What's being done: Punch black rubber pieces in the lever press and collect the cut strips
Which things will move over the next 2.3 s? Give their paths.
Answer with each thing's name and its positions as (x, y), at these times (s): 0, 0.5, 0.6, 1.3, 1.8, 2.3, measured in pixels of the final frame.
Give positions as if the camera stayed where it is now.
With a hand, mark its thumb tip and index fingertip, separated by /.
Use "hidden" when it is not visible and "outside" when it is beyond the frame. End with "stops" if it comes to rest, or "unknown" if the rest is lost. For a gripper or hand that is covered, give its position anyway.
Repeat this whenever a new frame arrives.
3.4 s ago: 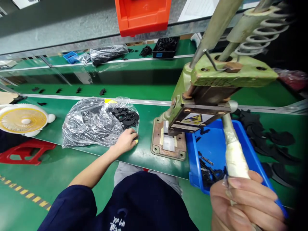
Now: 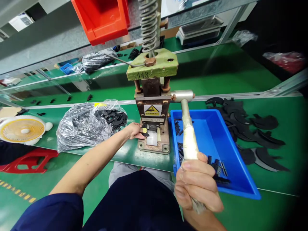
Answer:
left hand: (147, 132)/(145, 129) (147, 132)/(145, 127) (148, 131)/(145, 128) (133, 122)/(131, 122) (127, 143)/(128, 139) (126, 165)/(132, 163)
right hand: (178, 178)/(187, 195) (176, 178)/(184, 190) stops

